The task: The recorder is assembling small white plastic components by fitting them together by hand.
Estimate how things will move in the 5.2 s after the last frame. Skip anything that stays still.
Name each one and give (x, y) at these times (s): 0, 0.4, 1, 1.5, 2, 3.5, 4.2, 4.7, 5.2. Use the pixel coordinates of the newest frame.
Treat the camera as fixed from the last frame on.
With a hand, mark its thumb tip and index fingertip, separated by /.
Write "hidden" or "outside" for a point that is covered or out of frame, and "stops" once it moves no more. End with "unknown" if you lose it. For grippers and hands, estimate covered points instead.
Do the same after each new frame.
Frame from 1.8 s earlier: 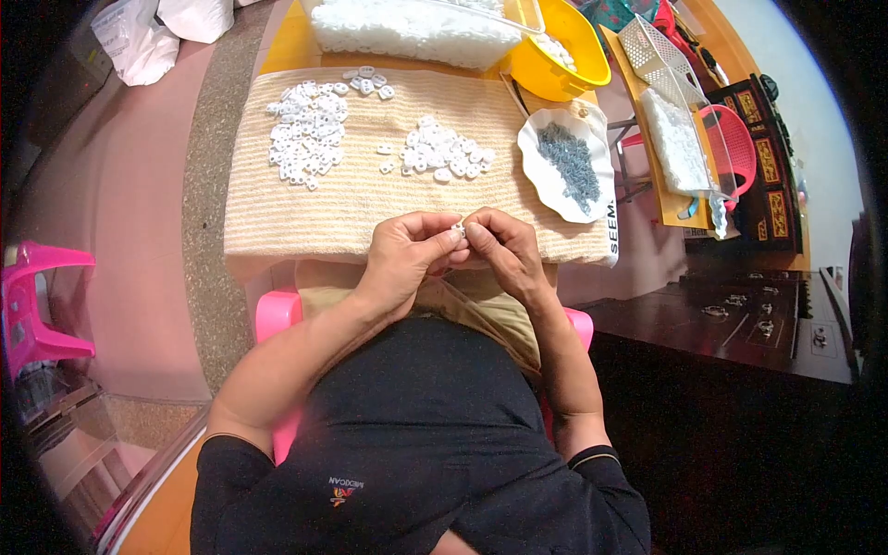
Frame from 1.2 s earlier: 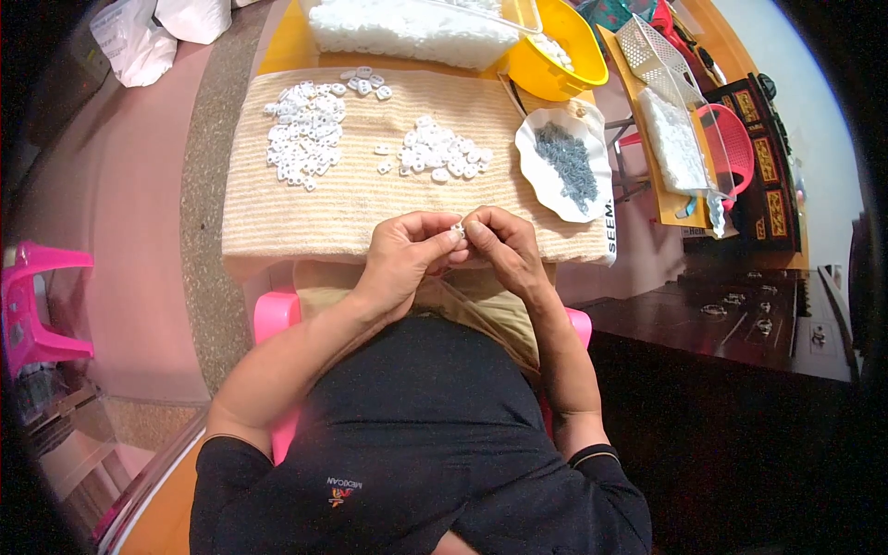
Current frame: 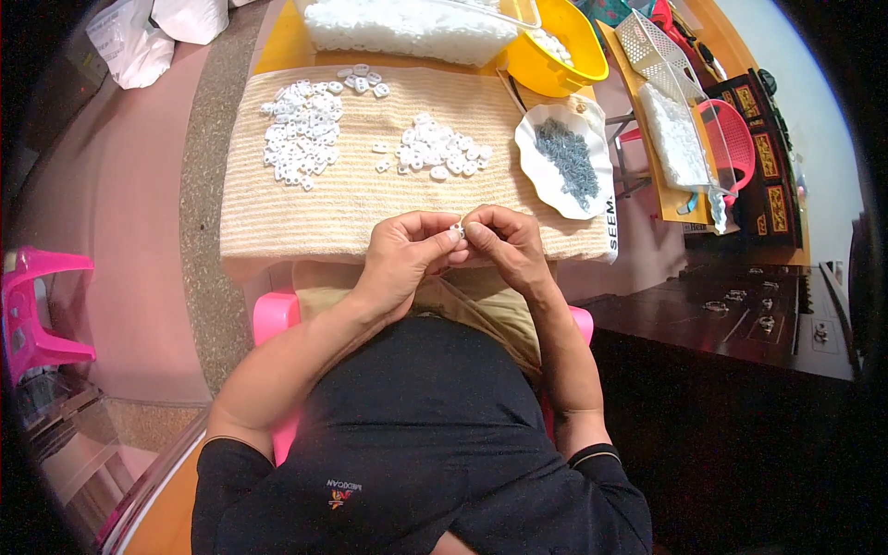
right hand: (471, 227)/(465, 232) (469, 228)/(463, 233) (472, 227)/(463, 228) (469, 229)/(463, 232) (472, 225)/(465, 237) (471, 230)/(463, 231) (488, 211)/(482, 200) (476, 177)/(483, 164) (470, 178)/(475, 167)

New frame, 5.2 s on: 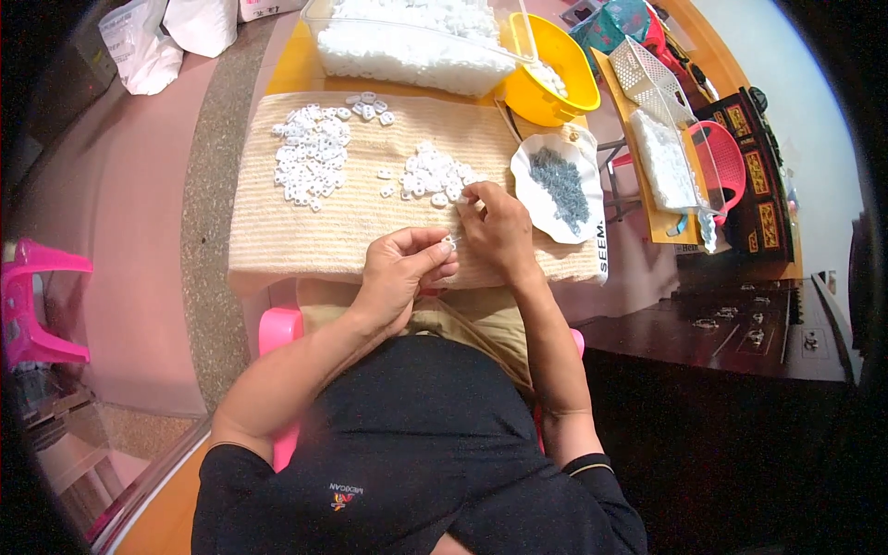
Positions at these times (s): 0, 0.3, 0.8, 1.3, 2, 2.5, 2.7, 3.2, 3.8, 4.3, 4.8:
white oval two-hole plastic housing: (469, 194) hidden hidden hidden (474, 225) (469, 235) (468, 236) (469, 238) (470, 241) (464, 244) (463, 246)
right hand: (467, 204)/(472, 194) (474, 211)/(472, 199) (474, 214)/(475, 204) (484, 213)/(484, 207) (480, 235)/(475, 213) (473, 247)/(464, 225) (472, 248)/(463, 226) (472, 248)/(463, 225) (473, 250)/(464, 228) (470, 254)/(461, 232) (466, 256)/(456, 235)

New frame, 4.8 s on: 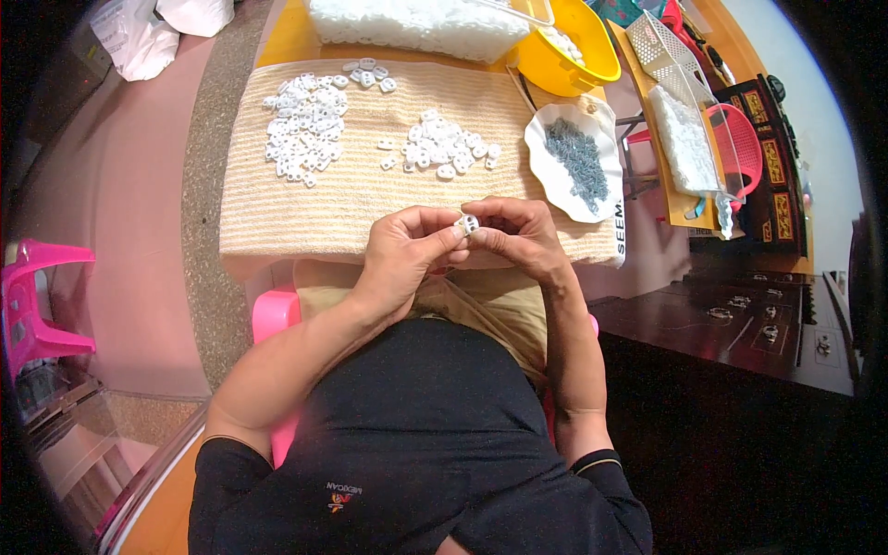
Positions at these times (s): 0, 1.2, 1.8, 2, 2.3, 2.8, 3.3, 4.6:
white oval two-hole plastic housing: (470, 223) (474, 229) (475, 237) (475, 240) (473, 245) (474, 238) (473, 240) (611, 54)
left hand: (459, 231)/(461, 222) (458, 233)/(463, 222) (464, 240)/(459, 238) (464, 243)/(460, 241) (466, 248)/(462, 247) (464, 236)/(464, 238) (463, 236)/(461, 239) (463, 229)/(464, 232)
right hand: (474, 234)/(464, 211) (481, 239)/(466, 216) (480, 250)/(467, 226) (480, 255)/(468, 229) (479, 259)/(467, 233) (477, 254)/(465, 222) (473, 257)/(464, 225) (619, 62)/(628, 56)

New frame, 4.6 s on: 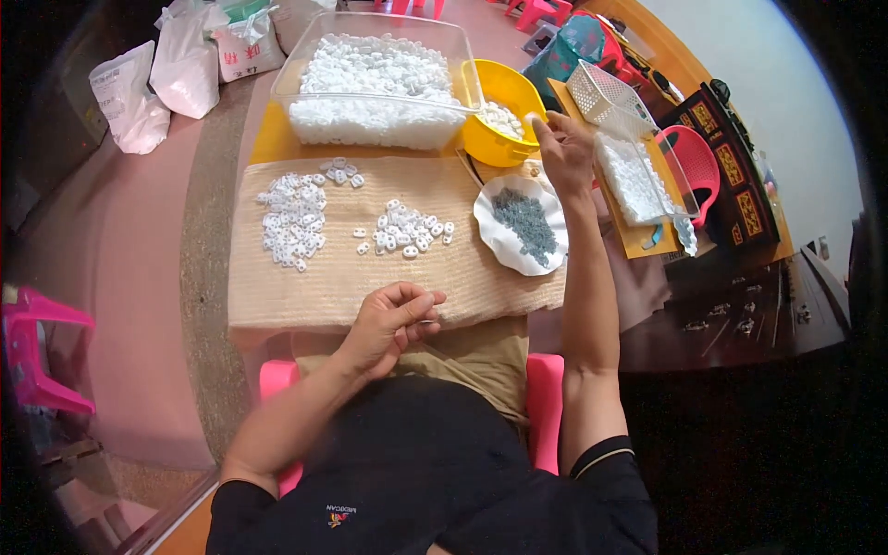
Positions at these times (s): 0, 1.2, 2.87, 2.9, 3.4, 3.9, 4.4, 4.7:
small white plastic insert: (447, 240) hidden hidden hidden (423, 285) (418, 289) (418, 297) hidden
left hand: (422, 296)/(424, 298) (423, 298)/(426, 298) (425, 295)/(425, 296) (425, 295)/(425, 296) (415, 288)/(419, 284) stops
right hand: (539, 123)/(547, 115) (450, 232)/(452, 227) (451, 242)/(454, 240) (452, 242)/(454, 240) (431, 283)/(428, 288) (425, 294)/(421, 285) (434, 297)/(435, 288) (511, 255)/(510, 243)

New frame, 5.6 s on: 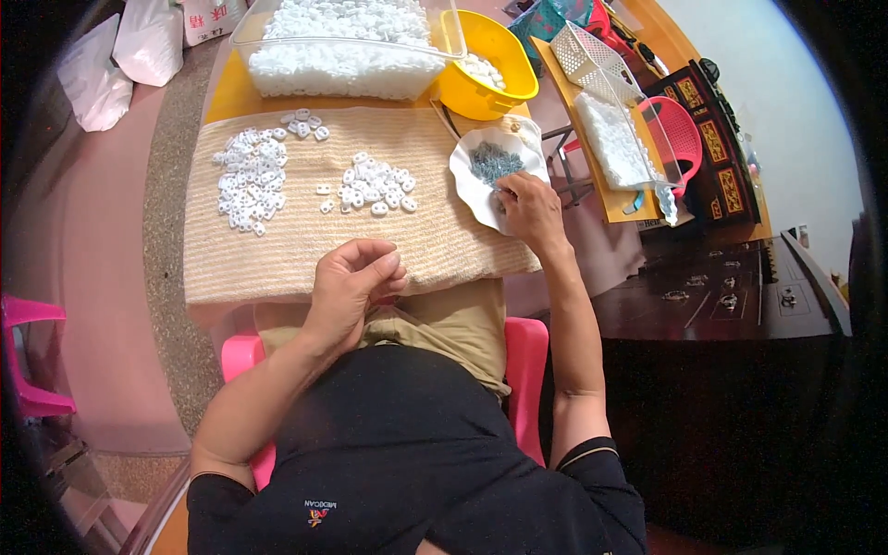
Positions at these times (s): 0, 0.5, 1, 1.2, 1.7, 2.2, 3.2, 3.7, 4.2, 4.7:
right hand: (507, 193)/(503, 186) (509, 193)/(505, 186) (511, 191)/(515, 190) (511, 190)/(516, 188) (506, 186)/(509, 185) (415, 259)/(416, 259) (411, 261)/(404, 260) (409, 261)/(405, 262) (414, 250)/(409, 249) (413, 255)/(410, 254)

